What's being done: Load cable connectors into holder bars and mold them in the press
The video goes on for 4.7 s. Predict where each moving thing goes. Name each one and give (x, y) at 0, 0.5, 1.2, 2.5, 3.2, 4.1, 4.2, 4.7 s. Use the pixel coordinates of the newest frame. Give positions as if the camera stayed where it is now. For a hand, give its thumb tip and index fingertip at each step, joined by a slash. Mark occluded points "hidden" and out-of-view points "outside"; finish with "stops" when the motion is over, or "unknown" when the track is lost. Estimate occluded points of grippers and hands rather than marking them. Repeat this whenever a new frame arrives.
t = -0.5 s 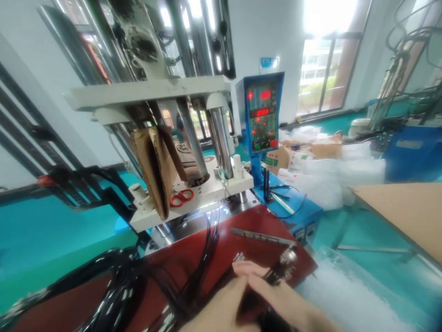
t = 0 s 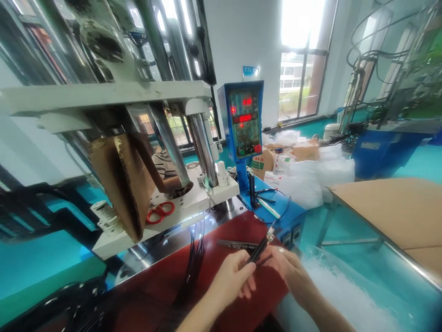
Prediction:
bunch of black cables with metal connectors: (254, 256) (263, 270) (218, 293) (215, 293) (212, 295) (208, 299) (209, 299) (213, 295)
metal connector holder bar: (242, 245) (242, 245) (242, 245) (246, 249) (250, 249) stops
left hand: (257, 264)/(254, 269) (272, 272)/(271, 280) (270, 260)/(270, 268) (256, 270)/(255, 276) (255, 264)/(252, 269) (242, 251)/(242, 258) (244, 253)/(243, 262) (249, 257)/(251, 267)
right hand: (272, 245)/(261, 258) (272, 244)/(261, 232) (240, 238)/(233, 247) (251, 253)/(250, 265) (254, 251)/(248, 246) stops

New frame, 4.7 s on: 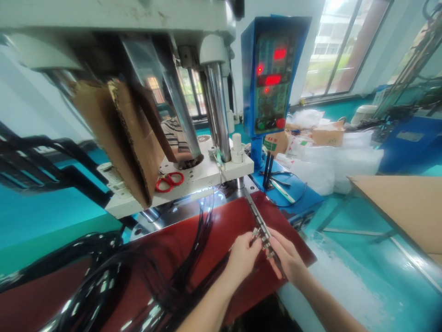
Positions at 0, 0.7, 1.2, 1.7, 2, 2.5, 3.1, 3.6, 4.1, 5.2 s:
bunch of black cables with metal connectors: (221, 267) (240, 269) (242, 269) (239, 269) (240, 270) (234, 274) (229, 274) (230, 268) (229, 267) (229, 263)
metal connector holder bar: (264, 231) (264, 229) (260, 229) (260, 231) (256, 231) (258, 232) (253, 233) (250, 234) (245, 236) (242, 238)
left hand: (261, 238)/(261, 248) (254, 229)/(248, 232) (260, 229)/(255, 235) (261, 231)/(254, 237) (259, 232)/(252, 238) (248, 228)/(248, 238) (240, 222)/(242, 232) (241, 227)/(235, 233) (239, 228)/(234, 234) (231, 219)/(232, 227)
right hand: (269, 236)/(261, 227) (269, 234)/(261, 227) (267, 236)/(260, 227) (268, 236)/(260, 229) (264, 238)/(257, 228) (266, 236)/(258, 229) (262, 240)/(256, 230) (262, 240)/(254, 231) (258, 243)/(250, 232) (257, 241)/(249, 234)

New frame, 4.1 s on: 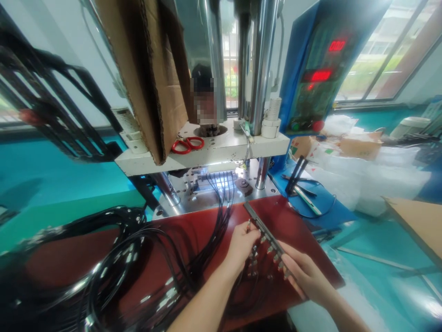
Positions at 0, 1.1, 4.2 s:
bunch of black cables with white labels: (222, 222) (222, 222) (264, 248)
metal connector holder bar: (218, 174) (218, 174) (287, 212)
left hand: (261, 232)/(255, 237) (252, 220)/(252, 228) (308, 272)/(314, 278)
right hand: (283, 253)/(271, 238) (281, 250)/(271, 240) (319, 213)/(316, 215)

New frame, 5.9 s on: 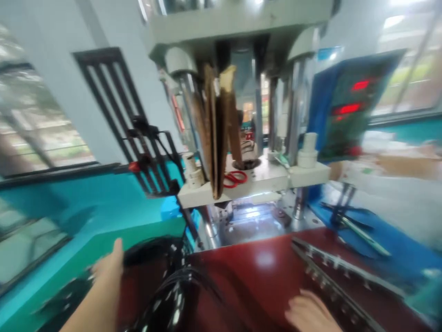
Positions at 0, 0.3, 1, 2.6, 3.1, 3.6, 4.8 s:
metal connector holder bar: (335, 293) (335, 293) (328, 295) hidden hidden (244, 209) hidden
translucent plastic molding runner: (345, 267) (329, 262) (353, 236) hidden hidden hidden hidden

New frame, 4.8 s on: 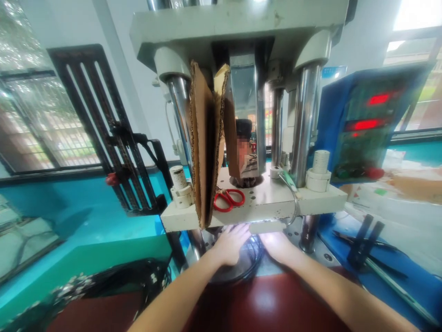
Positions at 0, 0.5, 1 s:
right hand: (265, 238)/(256, 233) (276, 228)/(270, 229) (268, 237)/(262, 235)

